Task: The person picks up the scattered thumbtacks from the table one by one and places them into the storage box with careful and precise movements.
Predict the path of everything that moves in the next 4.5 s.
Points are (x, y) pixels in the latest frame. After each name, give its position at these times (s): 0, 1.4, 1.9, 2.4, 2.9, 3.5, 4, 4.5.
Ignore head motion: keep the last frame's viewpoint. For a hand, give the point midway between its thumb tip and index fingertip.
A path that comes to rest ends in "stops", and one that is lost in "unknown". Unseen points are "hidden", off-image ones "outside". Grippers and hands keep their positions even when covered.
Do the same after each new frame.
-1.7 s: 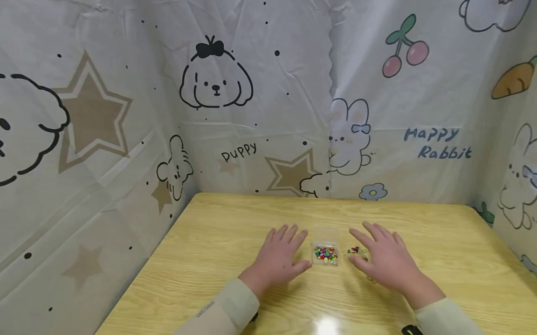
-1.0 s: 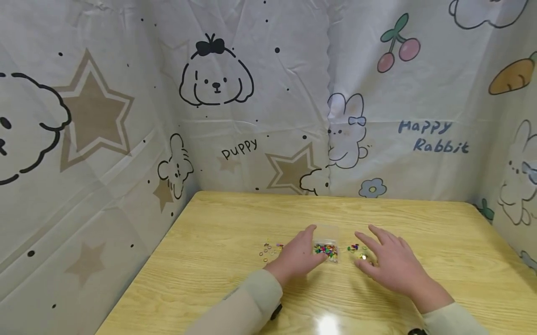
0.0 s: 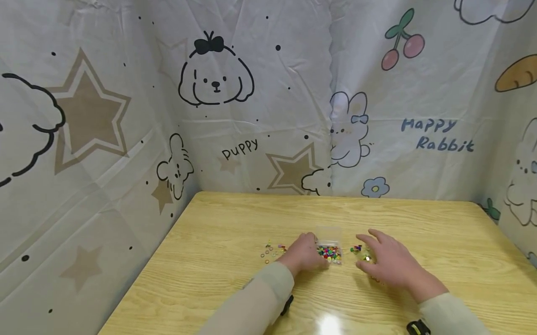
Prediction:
small colored thumbtack: hidden (351, 246) (345, 245) (337, 249) hidden hidden hidden hidden
right hand: (347, 245) (345, 246) (338, 244) (331, 249) (346, 245) (354, 243) stops

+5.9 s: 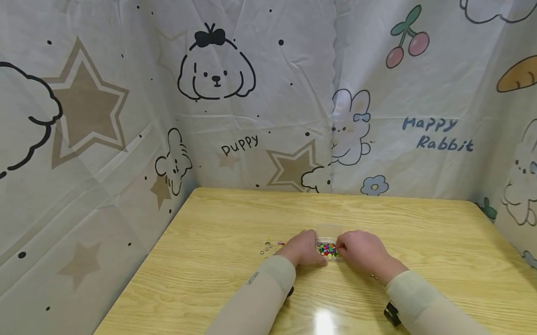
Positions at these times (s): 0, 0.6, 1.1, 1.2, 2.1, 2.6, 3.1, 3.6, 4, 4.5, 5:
small colored thumbtack: hidden hidden (357, 246) (357, 246) (348, 243) (338, 247) (338, 247) hidden hidden hidden hidden
right hand: (331, 247) (342, 237) (349, 242) (349, 242) (343, 241) (332, 245) (331, 245) (341, 241) (344, 243) (345, 244) (339, 243)

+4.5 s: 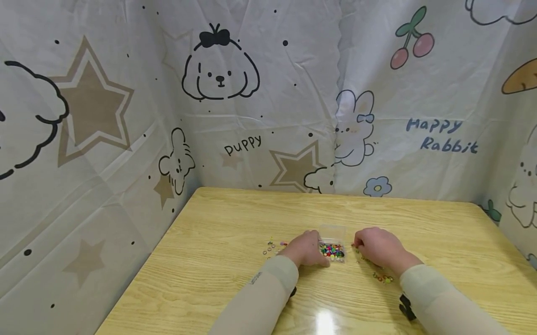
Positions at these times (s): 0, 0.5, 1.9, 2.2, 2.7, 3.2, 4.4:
right hand: (348, 245) (342, 244) (346, 239) (346, 242) (345, 243) (338, 243) (337, 245)

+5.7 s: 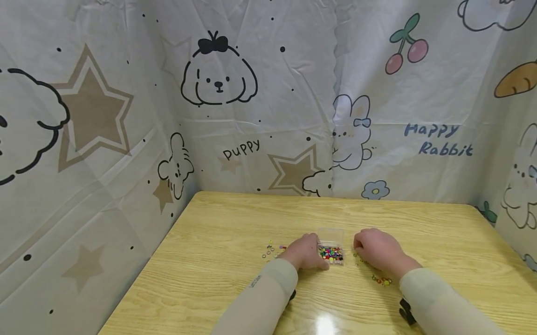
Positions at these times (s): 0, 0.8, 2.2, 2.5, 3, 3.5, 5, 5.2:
small colored thumbtack: (356, 249) (338, 250) hidden hidden hidden hidden hidden hidden
small colored thumbtack: hidden hidden (355, 254) (354, 252) (341, 250) hidden hidden hidden
right hand: (348, 247) (331, 251) (348, 251) (348, 250) (335, 249) stops

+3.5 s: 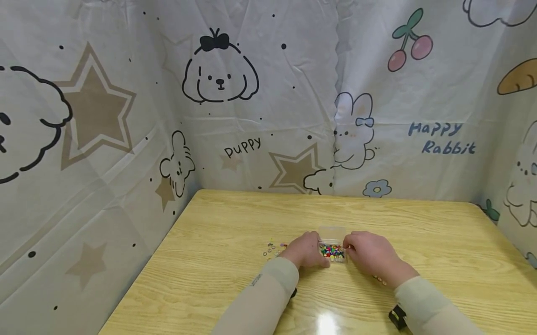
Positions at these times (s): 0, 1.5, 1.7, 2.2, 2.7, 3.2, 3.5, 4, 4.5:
small colored thumbtack: hidden hidden hidden hidden hidden hidden (360, 256) (345, 250) (339, 249)
right hand: (337, 247) (342, 248) (338, 248) (339, 249) (351, 251) (354, 253) (353, 253) (339, 248) (334, 248)

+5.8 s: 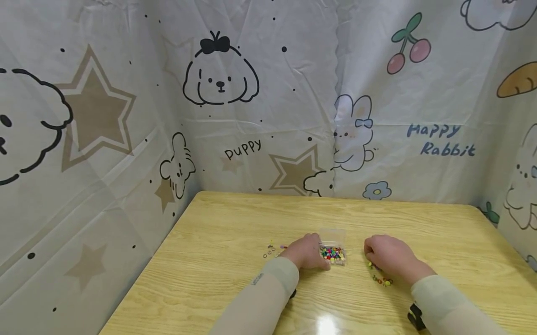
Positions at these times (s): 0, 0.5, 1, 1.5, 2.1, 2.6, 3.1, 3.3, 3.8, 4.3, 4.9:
small colored thumbtack: (367, 254) (342, 253) (337, 252) hidden hidden hidden hidden hidden hidden hidden hidden
small colored thumbtack: hidden hidden hidden hidden hidden (366, 251) (340, 252) (338, 252) hidden hidden hidden
right hand: (358, 252) (336, 252) (331, 253) (339, 248) (364, 252) (359, 250) (334, 251) (333, 253) (333, 249) (360, 240) (360, 248)

